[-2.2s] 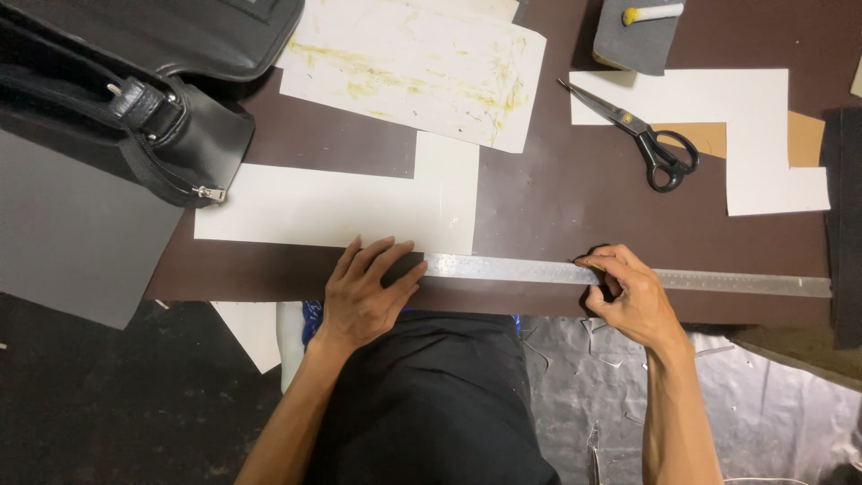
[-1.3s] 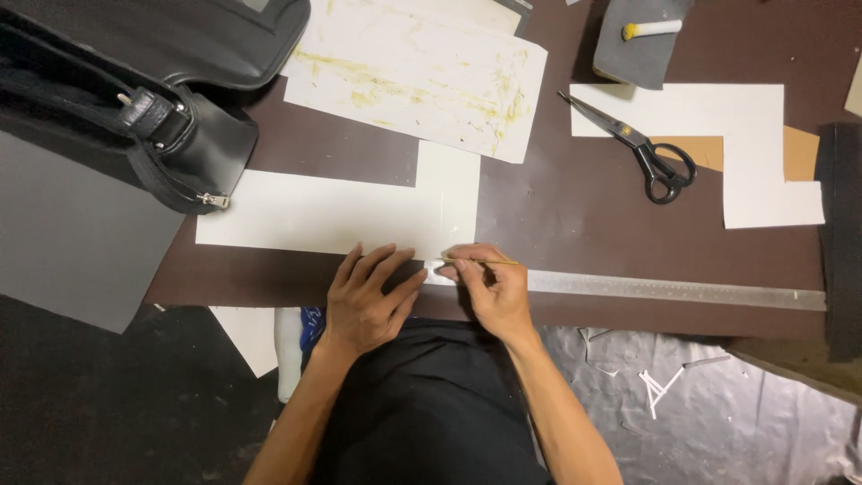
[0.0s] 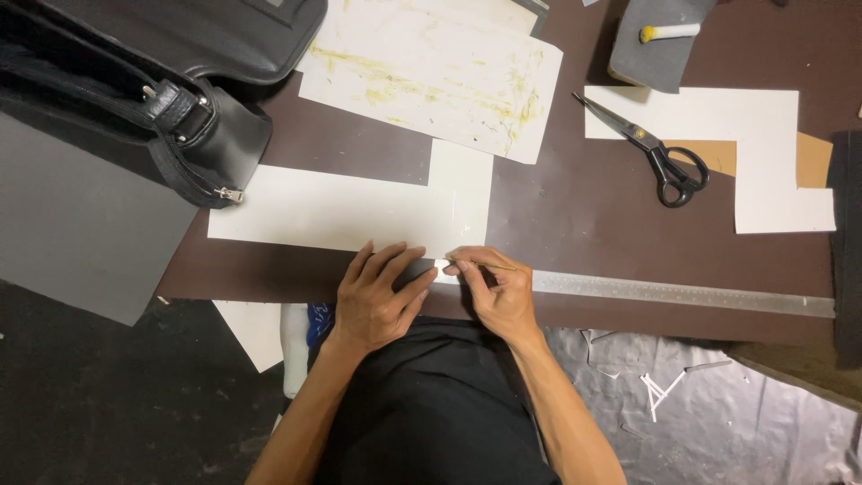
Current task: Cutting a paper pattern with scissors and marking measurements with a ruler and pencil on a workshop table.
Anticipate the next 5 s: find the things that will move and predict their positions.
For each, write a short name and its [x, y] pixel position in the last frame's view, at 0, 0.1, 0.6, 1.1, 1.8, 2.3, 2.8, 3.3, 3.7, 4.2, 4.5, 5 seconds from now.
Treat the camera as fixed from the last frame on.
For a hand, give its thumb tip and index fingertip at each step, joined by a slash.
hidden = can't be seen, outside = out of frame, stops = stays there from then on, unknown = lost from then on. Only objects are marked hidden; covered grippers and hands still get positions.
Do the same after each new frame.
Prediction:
long steel ruler: [641, 291] [641, 291] [645, 296] [650, 298] [641, 304] [552, 299] [540, 296] [542, 295] [532, 290] stops
white L-shaped paper pattern: [366, 216] [366, 216] [366, 216] [366, 216] [460, 234] stops
thin gold marking pen: [485, 264] [485, 264] [586, 276] [589, 283] [577, 301] [487, 286] [483, 287] [481, 286] [487, 247] [341, 248] stops
left hand: [428, 285]/[433, 275] [429, 286]/[434, 275] [426, 289]/[430, 270] [357, 263]/[353, 231] [313, 264]/[311, 235] [310, 279]/[270, 240] [304, 281]/[255, 235] [303, 281]/[257, 236] [302, 283]/[260, 233] stops
right hand: [458, 257]/[450, 260] [459, 258]/[451, 259] [576, 292]/[578, 269] [582, 306]/[578, 279] [560, 305]/[561, 287] [470, 297]/[463, 278] [464, 299]/[455, 278] [465, 299]/[453, 279] [478, 245]/[461, 258] [318, 250]/[311, 250] stops

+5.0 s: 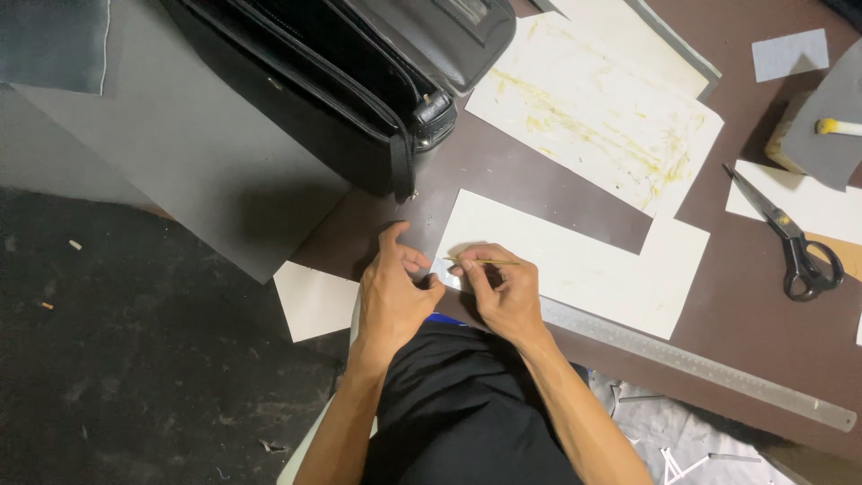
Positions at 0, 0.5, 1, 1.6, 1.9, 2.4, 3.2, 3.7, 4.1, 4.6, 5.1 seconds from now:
long steel ruler: [644, 345] [644, 345] [650, 350] [662, 365] [683, 315] [696, 277] [688, 268] stops
thin gold marking pen: [483, 261] [512, 261] hidden hidden hidden hidden [549, 199] [531, 181] [515, 181] [515, 181] [599, 211]
left hand: [432, 283]/[406, 228] [431, 284]/[408, 229] [444, 295]/[413, 251] [443, 294]/[432, 279] [469, 233]/[456, 221] [466, 206]/[446, 190] [470, 209]/[444, 190] [468, 211]/[445, 194] [469, 210]/[446, 190] [471, 207]/[449, 189] [468, 214]/[444, 184]
right hand: [463, 259]/[455, 260] [499, 256]/[490, 261] [635, 363]/[634, 334] [631, 371]/[641, 344] [655, 327]/[658, 290] [659, 292]/[659, 264] [610, 182]/[541, 195] [522, 178]/[519, 175] [500, 183]/[498, 183] [498, 183]/[498, 183] [594, 204]/[584, 207]

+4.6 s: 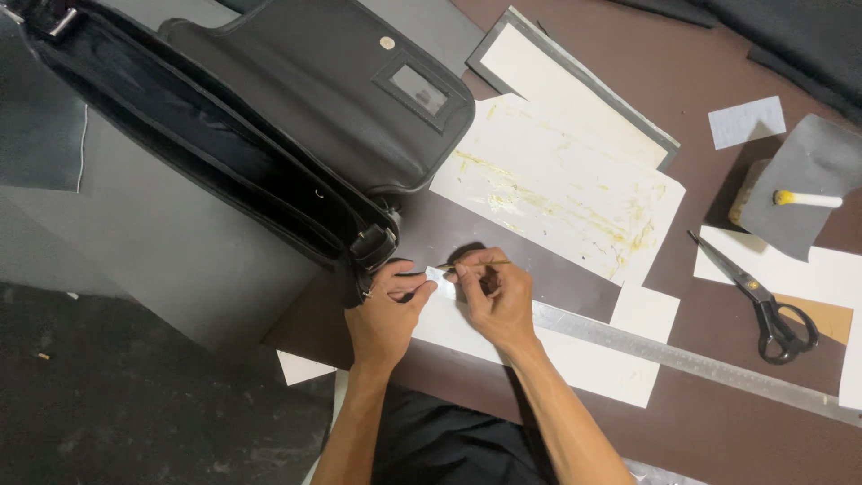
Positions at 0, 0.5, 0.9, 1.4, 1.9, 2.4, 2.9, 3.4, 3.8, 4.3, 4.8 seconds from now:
long steel ruler: [649, 349] [649, 349] [651, 356] [649, 353] [649, 353] [649, 353] [649, 353] [649, 353] [638, 352] [695, 380] [710, 393]
white L-shaped paper pattern: [548, 339] [548, 339] [548, 339] [548, 339] [548, 339] [548, 339] [548, 339] [548, 339] [543, 341] [473, 330] [478, 337]
thin gold marking pen: [474, 264] [558, 292] [535, 288] [505, 284] [475, 272] [474, 272] [476, 272] [610, 324] hidden hidden hidden
left hand: [435, 286]/[414, 267] [432, 293]/[408, 265] [482, 370]/[476, 339] [465, 354]/[448, 309] [457, 348]/[446, 306] [457, 348]/[447, 305] [457, 346]/[447, 304] [456, 356]/[446, 310] [484, 393]/[480, 341] [411, 367]/[406, 326] [515, 368]/[506, 329]
right hand: [458, 265]/[458, 267] [553, 285]/[544, 287] [647, 364]/[649, 342] [509, 279]/[482, 283] [462, 272]/[454, 271] [460, 270]/[451, 273] [460, 270]/[451, 273] [623, 312]/[576, 326] [674, 380]/[671, 353] [728, 406]/[724, 383] [742, 421]/[756, 405]

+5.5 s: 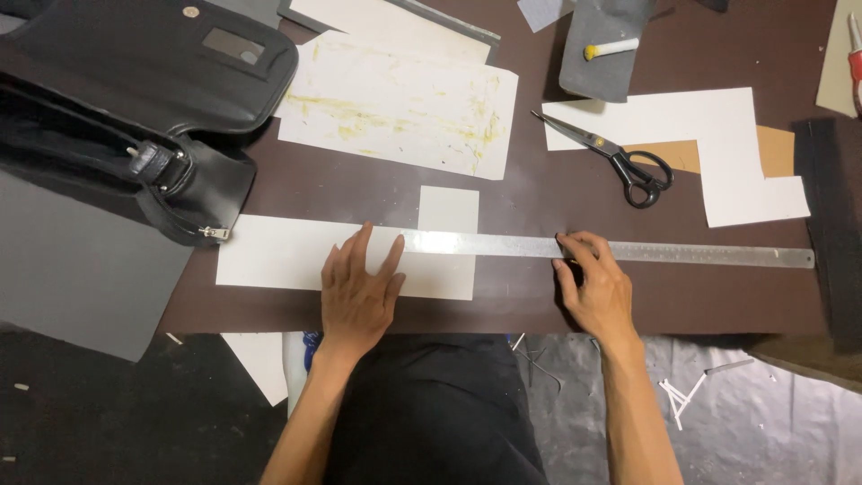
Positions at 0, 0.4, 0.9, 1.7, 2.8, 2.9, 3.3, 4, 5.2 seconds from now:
long steel ruler: [614, 251] [607, 254] [612, 259] [504, 327] [486, 334] [486, 337] [472, 339] [468, 335] [477, 339]
white L-shaped paper pattern: [361, 259] [361, 259] [358, 260] [364, 283] [355, 295] stops
left hand: [400, 274]/[402, 239] [401, 276]/[393, 238] [405, 286]/[393, 241] [415, 271]/[384, 235] [426, 280]/[400, 230] [425, 277]/[400, 229] [414, 260]/[386, 217] [424, 269]/[385, 214] [427, 264]/[390, 214]
right hand: [555, 263]/[557, 241] [560, 267]/[562, 238] [579, 263]/[586, 257] [498, 321]/[496, 316] [515, 368]/[526, 385] [515, 374]/[533, 403] [491, 371]/[513, 399] [490, 367]/[514, 397] [490, 363]/[525, 384]

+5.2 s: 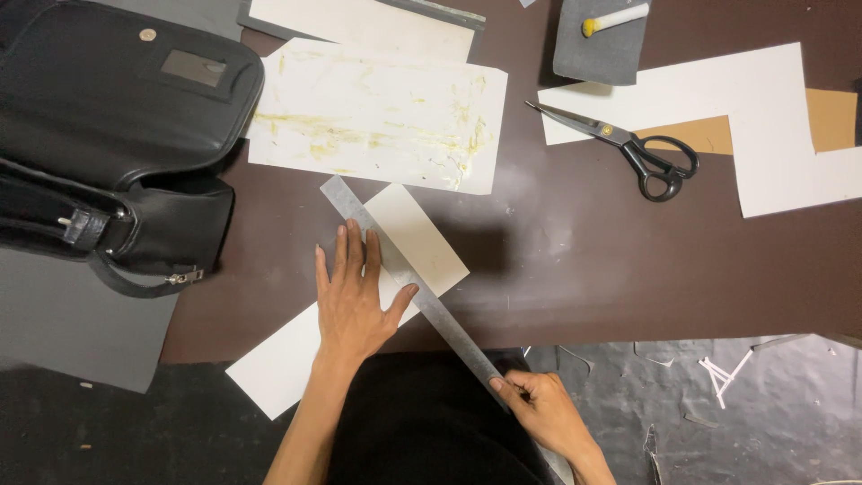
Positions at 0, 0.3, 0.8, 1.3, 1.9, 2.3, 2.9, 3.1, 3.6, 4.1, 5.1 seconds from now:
right hand: [493, 380]/[530, 403] [493, 379]/[529, 404] [494, 379]/[529, 404] [493, 379]/[530, 404] [493, 380]/[529, 404] [492, 380]/[530, 405] [492, 380]/[527, 404] [491, 381]/[527, 405] [491, 380]/[525, 405] [507, 380]/[529, 399] [402, 231]/[395, 231]

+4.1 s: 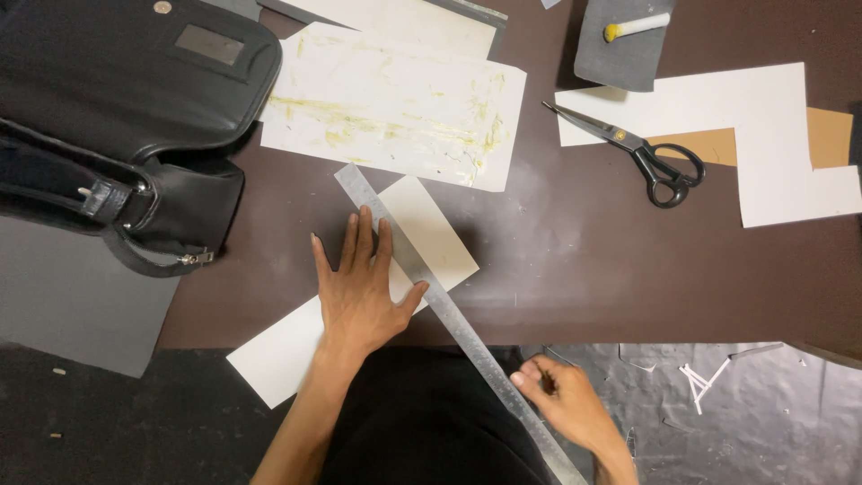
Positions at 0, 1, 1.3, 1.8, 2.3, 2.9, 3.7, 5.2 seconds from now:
long steel ruler: [485, 361] [477, 357] [475, 358] [473, 355] [472, 353] [474, 357] [473, 360] [603, 328]
white L-shaped paper pattern: [357, 300] [357, 300] [357, 300] [357, 300] [357, 300] [357, 300] [357, 300] [376, 293]
thin gold marking pen: hidden [423, 225] [422, 223] [423, 221] [453, 274] [472, 294] [507, 267] hidden
left hand: [424, 283]/[382, 222] [424, 289]/[384, 225] [425, 288]/[384, 226] [427, 289]/[385, 225] [426, 287]/[384, 225] [425, 287]/[383, 226] [420, 289]/[380, 225] [413, 368]/[419, 305]
right hand: [513, 376]/[533, 395] [422, 222]/[415, 222] [424, 221]/[416, 220] [427, 211]/[420, 218] [455, 271]/[449, 273] [478, 293]/[468, 295] [504, 255]/[491, 267] [589, 368]/[587, 382]

